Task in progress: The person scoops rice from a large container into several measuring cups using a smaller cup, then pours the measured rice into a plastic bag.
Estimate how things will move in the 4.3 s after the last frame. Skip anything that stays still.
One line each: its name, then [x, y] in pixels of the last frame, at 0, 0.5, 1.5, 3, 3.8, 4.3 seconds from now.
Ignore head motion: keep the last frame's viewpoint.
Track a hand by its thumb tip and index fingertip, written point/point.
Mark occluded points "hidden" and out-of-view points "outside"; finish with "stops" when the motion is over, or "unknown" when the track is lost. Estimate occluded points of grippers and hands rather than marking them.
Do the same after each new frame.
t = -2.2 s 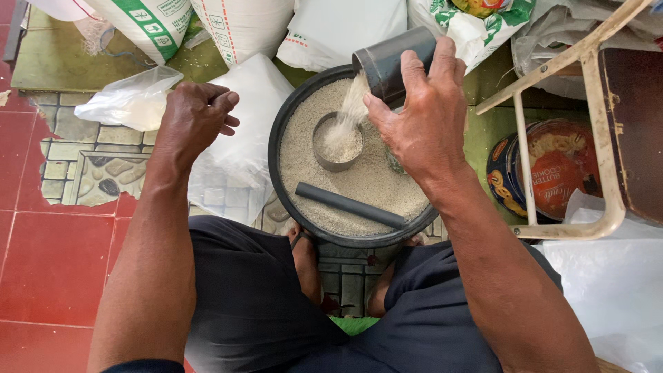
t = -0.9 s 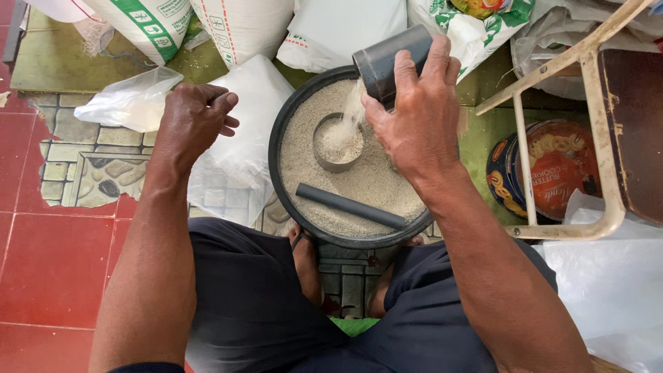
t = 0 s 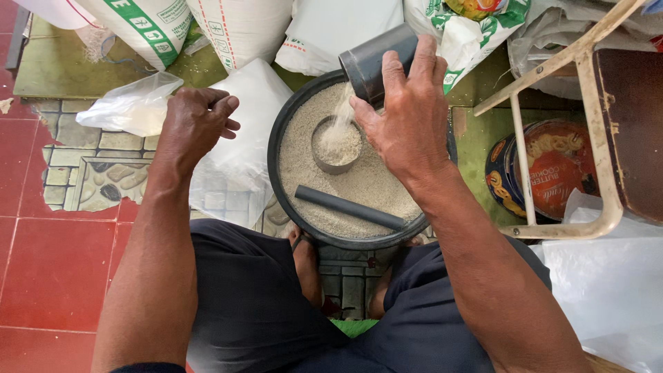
small dark measuring cup: [380, 63] [387, 72] [385, 64] [383, 169] [392, 178] [392, 178]
left hand: [233, 100]/[239, 105] [231, 101]/[238, 107] [231, 97]/[235, 103] [205, 84]/[209, 88] [233, 201]/[196, 204] [233, 208]/[231, 213]
right hand: [354, 102]/[391, 55] [362, 109]/[398, 64] [360, 106]/[396, 58] [375, 178]/[402, 166] [400, 188]/[401, 175] [395, 195]/[401, 187]

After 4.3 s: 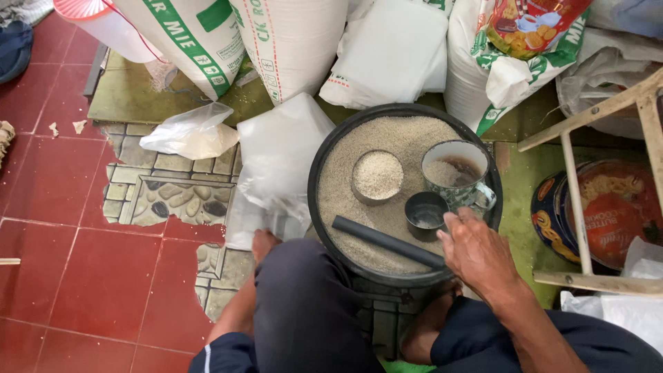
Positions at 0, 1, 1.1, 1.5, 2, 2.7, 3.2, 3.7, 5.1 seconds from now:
clear plastic bag: [267, 211] [322, 213] [324, 211] [336, 201] [347, 197] [364, 227] [386, 213] [411, 95] [405, 122]
left hand: [269, 230]/[267, 235] [312, 172]/[314, 188] [310, 196]/[312, 195] [316, 218]/[334, 227] [334, 237]/[333, 232] [373, 252]/[378, 238] [302, 222]/[302, 204] [346, 149]/[340, 139] [355, 168]/[359, 172]
right hand: [441, 234]/[446, 225] [354, 190]/[345, 194] [350, 192]/[351, 190] [364, 189]/[354, 200] [368, 193]/[362, 209] [393, 256]/[377, 199] [433, 186]/[420, 168] [452, 162]/[455, 155] [404, 190]/[403, 190]

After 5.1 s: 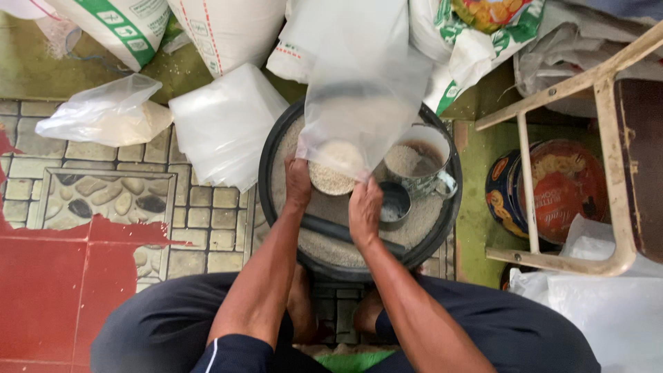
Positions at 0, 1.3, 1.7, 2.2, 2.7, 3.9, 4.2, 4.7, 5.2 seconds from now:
large metal measuring cup: [336, 168] [364, 201] [413, 184] [386, 165] [372, 160] [387, 140] [394, 132] [415, 136] [416, 138]
clear plastic bag: [357, 104] [339, 114] [328, 138] [313, 141] [308, 134] [310, 135] [315, 137] [334, 141] [340, 151]
left hand: [305, 156]/[310, 158] [325, 154]/[329, 158] [344, 172]/[363, 177] [350, 178]/[351, 173] [345, 170]/[338, 165] [323, 157]/[325, 157] [350, 159]/[345, 154] [353, 157]/[352, 165] [335, 103]/[335, 107]
right hand: [359, 180]/[358, 179] [355, 222]/[382, 164] [409, 187]/[400, 133] [391, 163]/[379, 118] [369, 163]/[378, 112] [380, 120]/[415, 113] [394, 108]/[414, 115] [411, 113]/[436, 111] [403, 127]/[429, 123]

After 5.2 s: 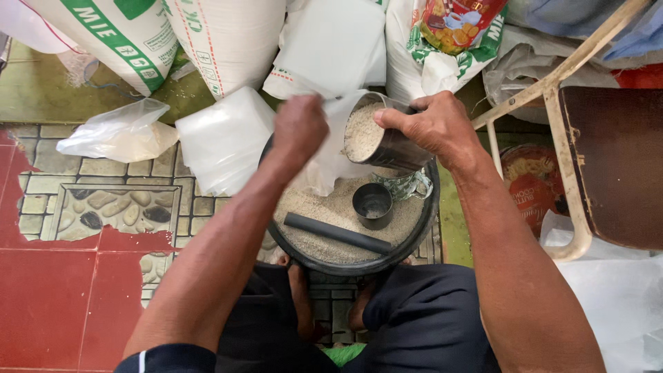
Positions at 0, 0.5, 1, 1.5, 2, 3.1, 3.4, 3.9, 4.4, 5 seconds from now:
large metal measuring cup: [386, 134] [385, 116] [380, 105] [382, 109] [385, 102] [383, 92] [387, 92] [387, 89] stops
clear plastic bag: [328, 153] [323, 143] stops
left hand: [322, 112]/[323, 116] [311, 100]/[311, 82] [311, 99]/[327, 92] [309, 124]/[328, 94] [304, 132]/[327, 98] [297, 136]/[320, 100] stops
right hand: [375, 125]/[399, 122] [380, 98]/[421, 86] [376, 92]/[409, 81] [374, 99]/[412, 84] [377, 94]/[408, 87] [367, 95]/[414, 101] [365, 98]/[403, 79] [367, 96]/[405, 84] [367, 95]/[408, 84] [368, 87]/[406, 97]

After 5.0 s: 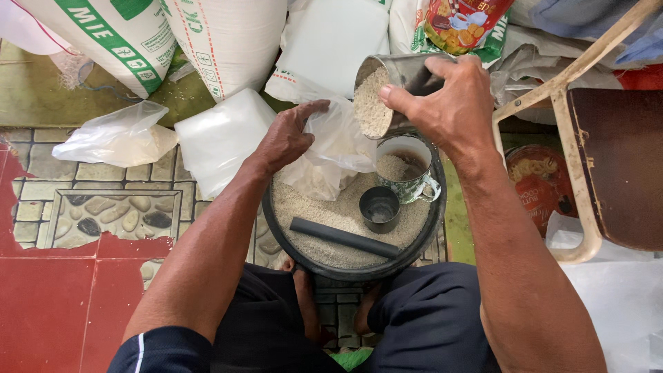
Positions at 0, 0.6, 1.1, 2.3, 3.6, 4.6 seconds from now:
large metal measuring cup: [402, 91] [401, 86] [409, 81] [406, 73] [408, 66] [407, 62]
right hand: [382, 92]/[421, 102] [375, 100]/[419, 77] [380, 99]/[429, 61] [376, 97]/[426, 53] [372, 101]/[421, 58] [371, 95]/[423, 52]

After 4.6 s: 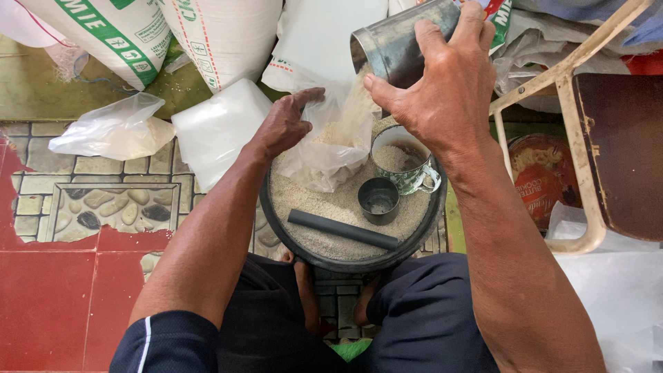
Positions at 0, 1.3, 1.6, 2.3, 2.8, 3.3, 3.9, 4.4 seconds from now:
large metal measuring cup: [404, 46] [398, 42] [396, 42] [392, 40] [396, 38] [386, 33] [388, 33] [382, 35]
right hand: [367, 81]/[421, 34] [357, 78]/[413, 24] [356, 78]/[411, 26] [354, 78]/[410, 17] [359, 75]/[416, 14] [353, 72]/[407, 8] [355, 66]/outside [351, 71]/outside

